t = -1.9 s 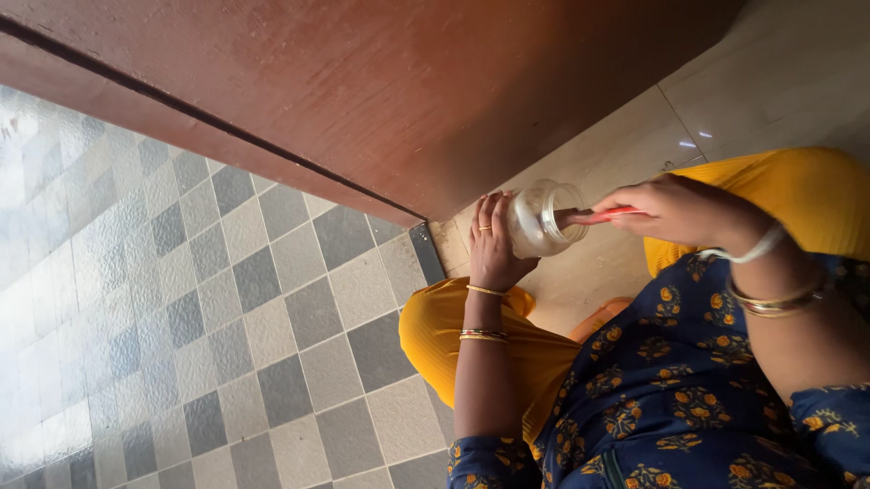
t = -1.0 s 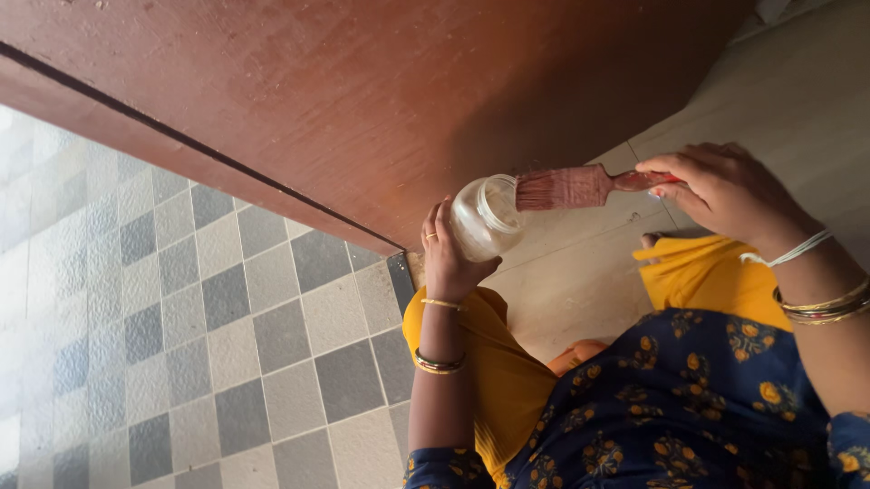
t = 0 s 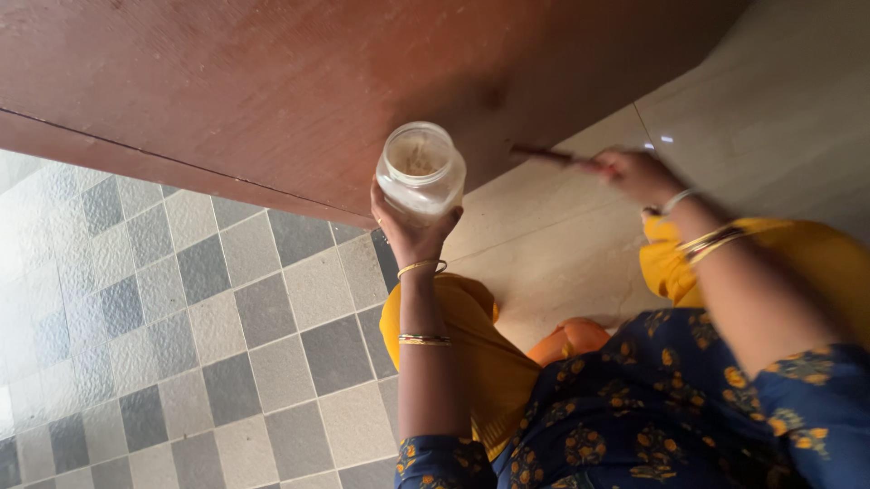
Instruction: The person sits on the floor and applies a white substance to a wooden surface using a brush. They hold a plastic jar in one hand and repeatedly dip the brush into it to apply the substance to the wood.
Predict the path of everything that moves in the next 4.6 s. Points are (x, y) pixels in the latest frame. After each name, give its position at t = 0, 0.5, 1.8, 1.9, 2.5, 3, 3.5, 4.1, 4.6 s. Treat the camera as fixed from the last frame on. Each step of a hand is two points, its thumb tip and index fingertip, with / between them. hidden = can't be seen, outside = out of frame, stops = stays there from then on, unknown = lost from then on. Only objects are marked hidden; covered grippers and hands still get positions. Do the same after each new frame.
clear plastic jar: (420, 173) (404, 185) (418, 174) (420, 173) (418, 175) stops
red-handled paintbrush: (560, 159) (541, 159) (570, 147) (556, 157) (516, 180) (621, 117) (585, 137) (491, 200) (578, 145)
left hand: (460, 209)/(373, 177) (443, 213)/(360, 188) (460, 207)/(372, 181) (461, 207)/(373, 181) (460, 206)/(373, 181) stops
right hand: (595, 173)/(601, 170) (579, 175)/(572, 161) (563, 193)/(572, 176) (550, 202)/(559, 186) (543, 206)/(540, 201) (641, 158)/(643, 150) (585, 179)/(591, 169) (520, 229)/(519, 215) (606, 172)/(604, 165)

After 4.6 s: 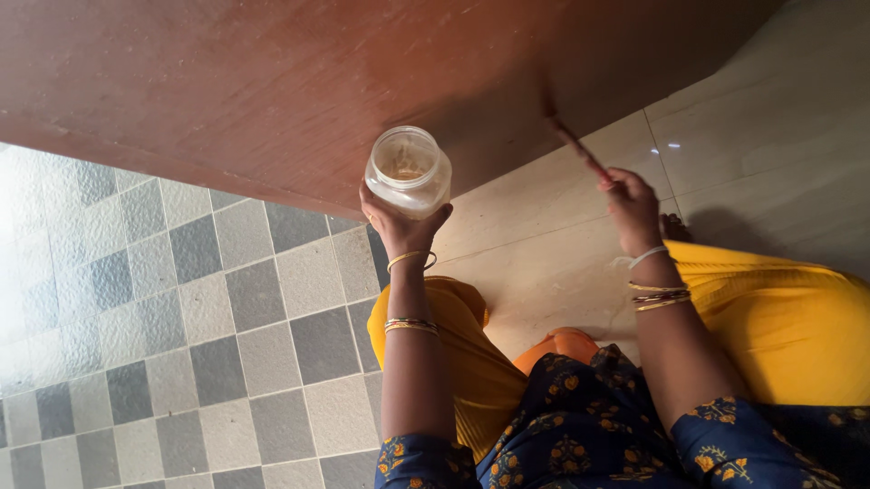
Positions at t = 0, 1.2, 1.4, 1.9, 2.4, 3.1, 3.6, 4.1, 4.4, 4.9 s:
red-handled paintbrush: (580, 151) (508, 194) (496, 198) (553, 168) (627, 127) (506, 186) (514, 186) (614, 142) (621, 136) (548, 172)
right hand: (606, 181)/(605, 173) (527, 227)/(524, 215) (520, 228)/(516, 216) (579, 199)/(577, 188) (635, 177)/(633, 165) (522, 231)/(520, 217) (540, 215)/(535, 203) (632, 180)/(632, 169) (624, 180)/(630, 169) (544, 212)/(550, 200)

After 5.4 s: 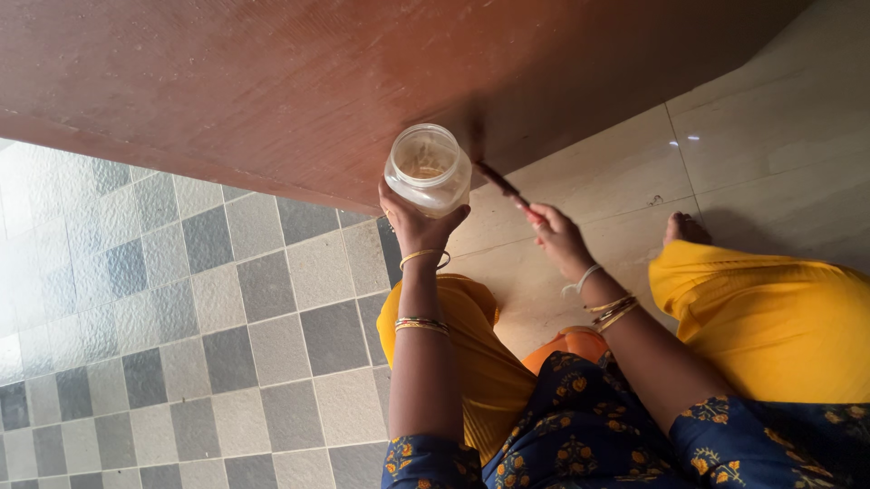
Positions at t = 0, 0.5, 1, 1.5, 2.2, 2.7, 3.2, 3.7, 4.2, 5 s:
clear plastic jar: (428, 170) (424, 172) (424, 174) (425, 172) (424, 173) (424, 175) (423, 176) (421, 175) (421, 180) (417, 188)
red-handled paintbrush: (507, 190) (608, 143) (610, 144) (527, 180) (558, 170) (644, 133) (550, 176) (515, 191) (639, 149) (524, 198)
left hand: (467, 208)/(384, 172) (464, 207)/(383, 171) (464, 206)/(382, 172) (465, 209)/(383, 172) (463, 211)/(383, 173) (463, 211)/(382, 174) (462, 213)/(381, 173) (460, 214)/(377, 175) (457, 217)/(377, 176) (455, 222)/(378, 183)
right hand: (531, 224)/(528, 213) (628, 180)/(627, 171) (608, 184)/(610, 175) (534, 221)/(537, 210) (578, 202)/(576, 193) (644, 179)/(647, 168) (551, 212)/(554, 203) (536, 221)/(535, 209) (640, 186)/(640, 178) (532, 232)/(535, 217)

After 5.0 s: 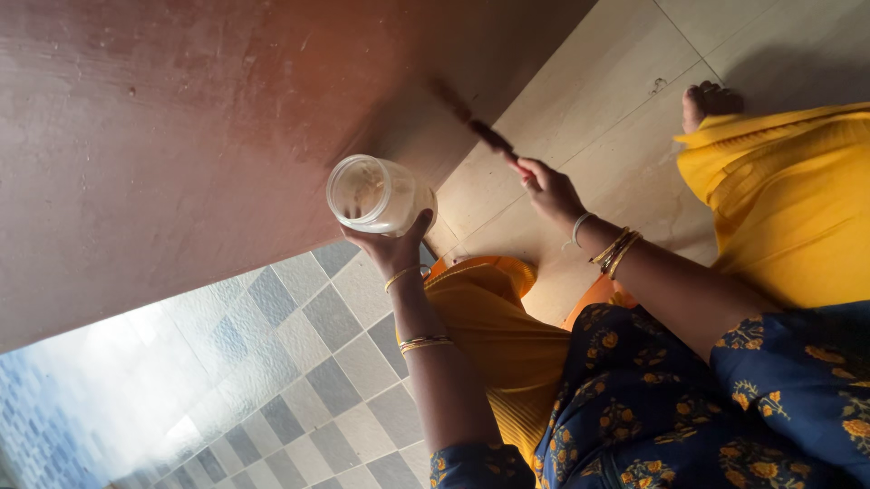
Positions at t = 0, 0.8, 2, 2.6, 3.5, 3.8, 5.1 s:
red-handled paintbrush: (502, 148) (614, 41) (504, 152) (601, 44) (524, 122) (498, 160) (531, 110)
right hand: (523, 179)/(521, 162) (623, 82)/(618, 66) (524, 172)/(521, 164) (615, 79)/(609, 70) (539, 148)/(534, 143) (518, 176)/(513, 172) (543, 143)/(538, 143)

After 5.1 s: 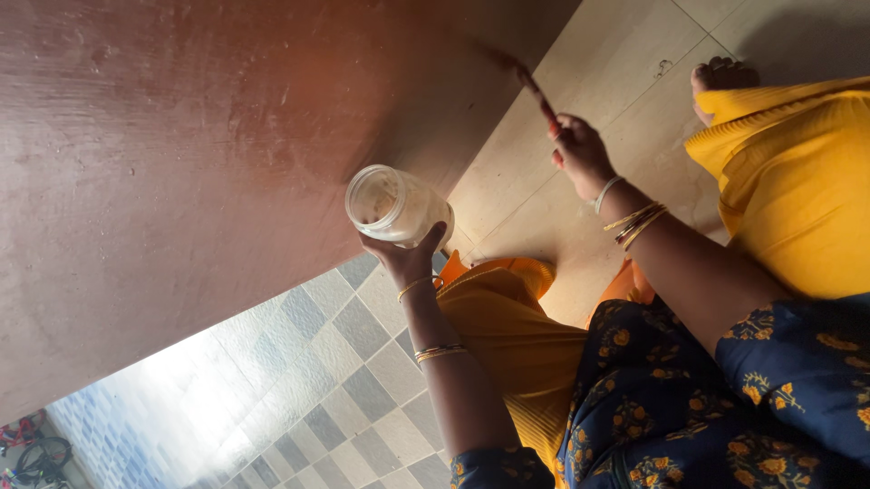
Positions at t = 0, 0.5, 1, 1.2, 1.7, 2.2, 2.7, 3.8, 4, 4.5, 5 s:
red-handled paintbrush: (537, 96) (506, 158) (556, 84) (596, 32) (568, 61) (520, 122) (516, 125) (546, 85) (530, 115) (513, 126) (573, 52)
right hand: (552, 129)/(548, 130) (524, 177)/(520, 168) (577, 104)/(573, 107) (614, 66)/(606, 61) (584, 96)/(579, 89) (533, 156)/(531, 148) (542, 147)/(537, 145) (559, 120)/(556, 121) (544, 146)/(544, 149) (540, 151)/(536, 151) (592, 84)/(588, 80)

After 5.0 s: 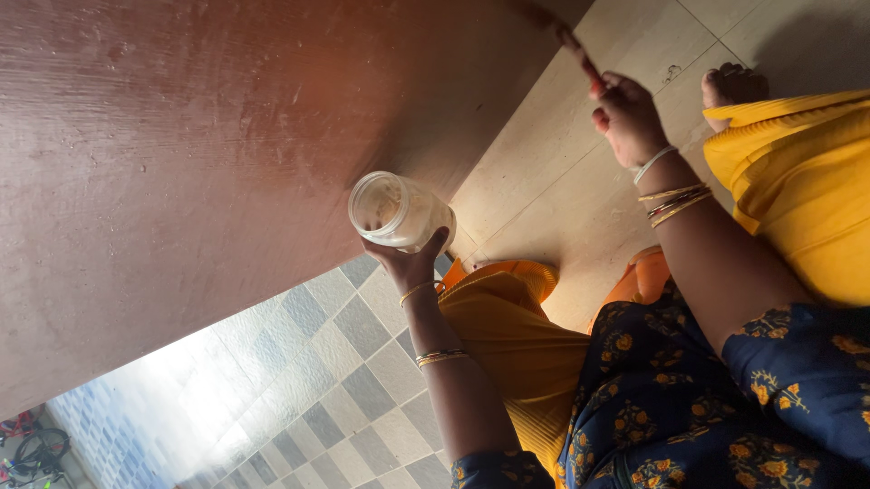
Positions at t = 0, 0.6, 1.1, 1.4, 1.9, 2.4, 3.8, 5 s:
red-handled paintbrush: (580, 57) (568, 71) (516, 133) (514, 143) (580, 54) (576, 58) (562, 83) (536, 110)
right hand: (599, 89)/(594, 85) (579, 106)/(576, 104) (537, 164)/(532, 155) (537, 165)/(532, 162) (594, 90)/(591, 89) (587, 95)/(582, 93) (578, 111)/(574, 111) (547, 143)/(544, 143)

